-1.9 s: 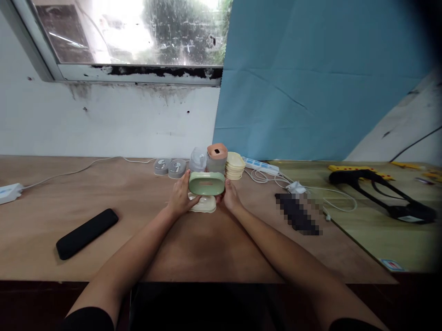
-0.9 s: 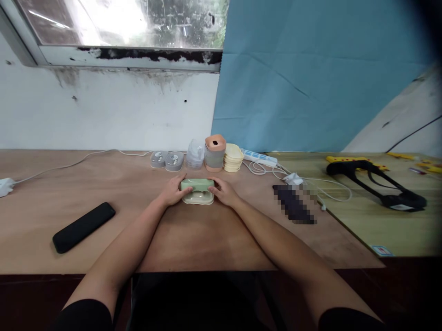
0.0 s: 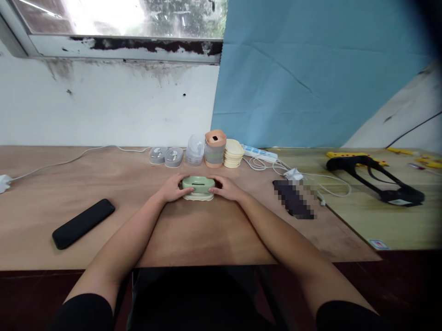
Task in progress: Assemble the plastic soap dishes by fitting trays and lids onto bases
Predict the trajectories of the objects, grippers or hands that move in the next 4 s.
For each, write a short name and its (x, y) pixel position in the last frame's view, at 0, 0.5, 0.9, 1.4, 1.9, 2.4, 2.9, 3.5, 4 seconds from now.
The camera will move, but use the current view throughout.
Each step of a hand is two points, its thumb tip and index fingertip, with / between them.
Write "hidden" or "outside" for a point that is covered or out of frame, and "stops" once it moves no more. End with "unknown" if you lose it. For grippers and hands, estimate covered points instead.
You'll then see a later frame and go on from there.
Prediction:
left hand: (193, 190)/(190, 176) (195, 202)/(195, 179) (196, 194)/(193, 176) stops
right hand: (208, 190)/(206, 177) (209, 199)/(205, 179) (207, 192)/(206, 175) stops

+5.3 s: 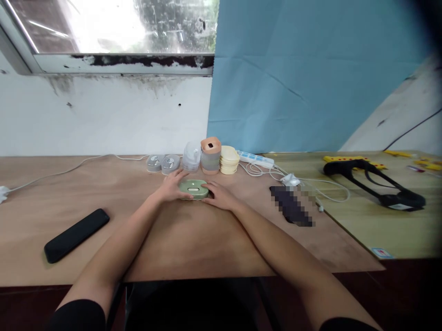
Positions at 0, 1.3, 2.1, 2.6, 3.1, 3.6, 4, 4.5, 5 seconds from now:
clear lid with sticker: (192, 150) hidden (191, 181) (192, 184) stops
right hand: (202, 200)/(200, 184) (203, 200)/(200, 183) (201, 195)/(204, 171) (201, 196)/(203, 173) stops

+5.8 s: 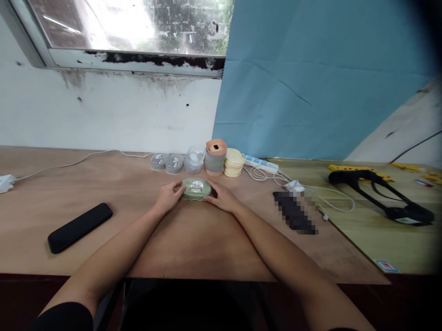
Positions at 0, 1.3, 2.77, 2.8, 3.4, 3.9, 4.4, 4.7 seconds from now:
green slotted soap dish tray: (197, 190) (188, 191) (143, 177) stops
clear lid with sticker: (197, 187) (187, 187) (144, 173) stops
cream soap dish base: (234, 155) (234, 155) (234, 155) (234, 155) (234, 156) (238, 152) (239, 152) (243, 150)
left hand: (184, 187)/(183, 182) (201, 202)/(200, 187) (154, 180)/(157, 175) (155, 180)/(157, 175) (160, 178)/(159, 176) stops
right hand: (205, 198)/(205, 178) (203, 201)/(203, 178) (224, 176)/(224, 172) (228, 175)/(229, 171) (237, 168)/(239, 162) (240, 168)/(240, 167) stops

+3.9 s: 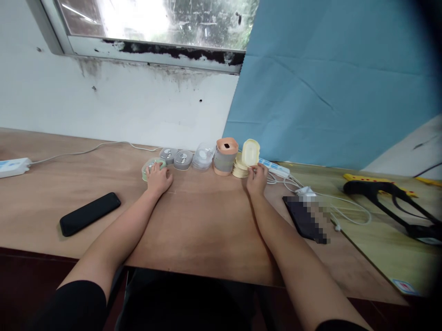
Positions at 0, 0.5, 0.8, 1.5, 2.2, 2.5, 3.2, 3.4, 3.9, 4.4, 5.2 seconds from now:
cream soap dish base: (251, 153) (251, 152) (256, 151) (250, 154) (202, 186) (203, 191) (203, 200) stops
pink slotted soap dish tray: (227, 146) (227, 146) (227, 146) (227, 146) (227, 146) (227, 146) (227, 145) (226, 145) (219, 151) (208, 180) (203, 185)
left hand: (170, 175)/(168, 172) (171, 175)/(168, 172) (171, 175)/(168, 172) (173, 174)/(169, 168) (197, 197)/(199, 172) (197, 206)/(202, 177) (200, 214)/(205, 184) (200, 214)/(205, 184) (198, 193)/(191, 165) (197, 193)/(193, 166) (195, 194)/(192, 176)
right hand: (250, 169)/(250, 168) (250, 169)/(251, 168) (252, 169)/(253, 167) (244, 172)/(246, 170) (214, 184)/(210, 190) (216, 176)/(219, 185) (229, 152)/(227, 147) (230, 151)/(226, 151) (234, 161)/(232, 160) (225, 177)/(224, 177) (221, 183)/(214, 174)

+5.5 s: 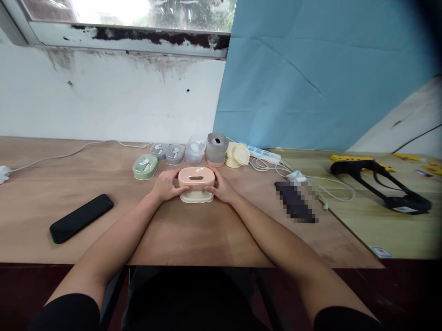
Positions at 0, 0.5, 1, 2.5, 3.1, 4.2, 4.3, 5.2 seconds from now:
left hand: (189, 187)/(185, 169) (187, 185)/(187, 176) (188, 189)/(188, 177) (189, 198)/(191, 179) (188, 197)/(191, 178) (189, 195)/(190, 180) stops
right hand: (205, 187)/(207, 166) (206, 184)/(204, 174) (204, 187)/(203, 175) (205, 201)/(203, 173) (204, 200)/(204, 172) (203, 195)/(202, 174) stops

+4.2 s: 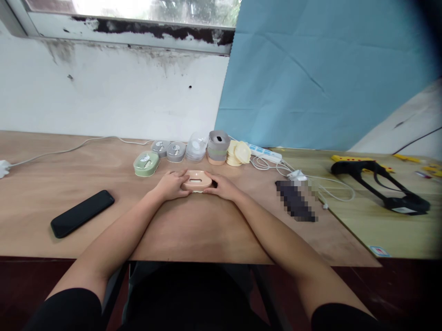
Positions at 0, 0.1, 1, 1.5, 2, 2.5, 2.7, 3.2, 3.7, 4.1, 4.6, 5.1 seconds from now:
clear lid with sticker: (198, 143) (198, 143) (198, 143) (198, 143) (196, 142) (198, 145) (195, 145) (200, 167) (200, 170) (198, 174) (197, 177) (196, 178)
left hand: (190, 192)/(191, 178) (190, 192)/(191, 178) (192, 192)/(192, 176) (192, 192)/(192, 177) (192, 192)/(193, 177) (192, 194)/(194, 177) (192, 194)/(194, 177) (190, 180)/(181, 157) (191, 183)/(186, 157) (191, 185)/(187, 164) (189, 188)/(187, 171) (190, 189)/(187, 171)
right hand: (203, 192)/(203, 171) (203, 193)/(202, 172) (203, 192)/(202, 172) (203, 188)/(203, 171) (198, 152)/(196, 149) (199, 155)/(196, 154) (199, 152)/(198, 150) (213, 177)/(219, 174) (216, 172)/(218, 161) (212, 172)/(212, 166) (206, 183)/(209, 173) (205, 185)/(208, 173)

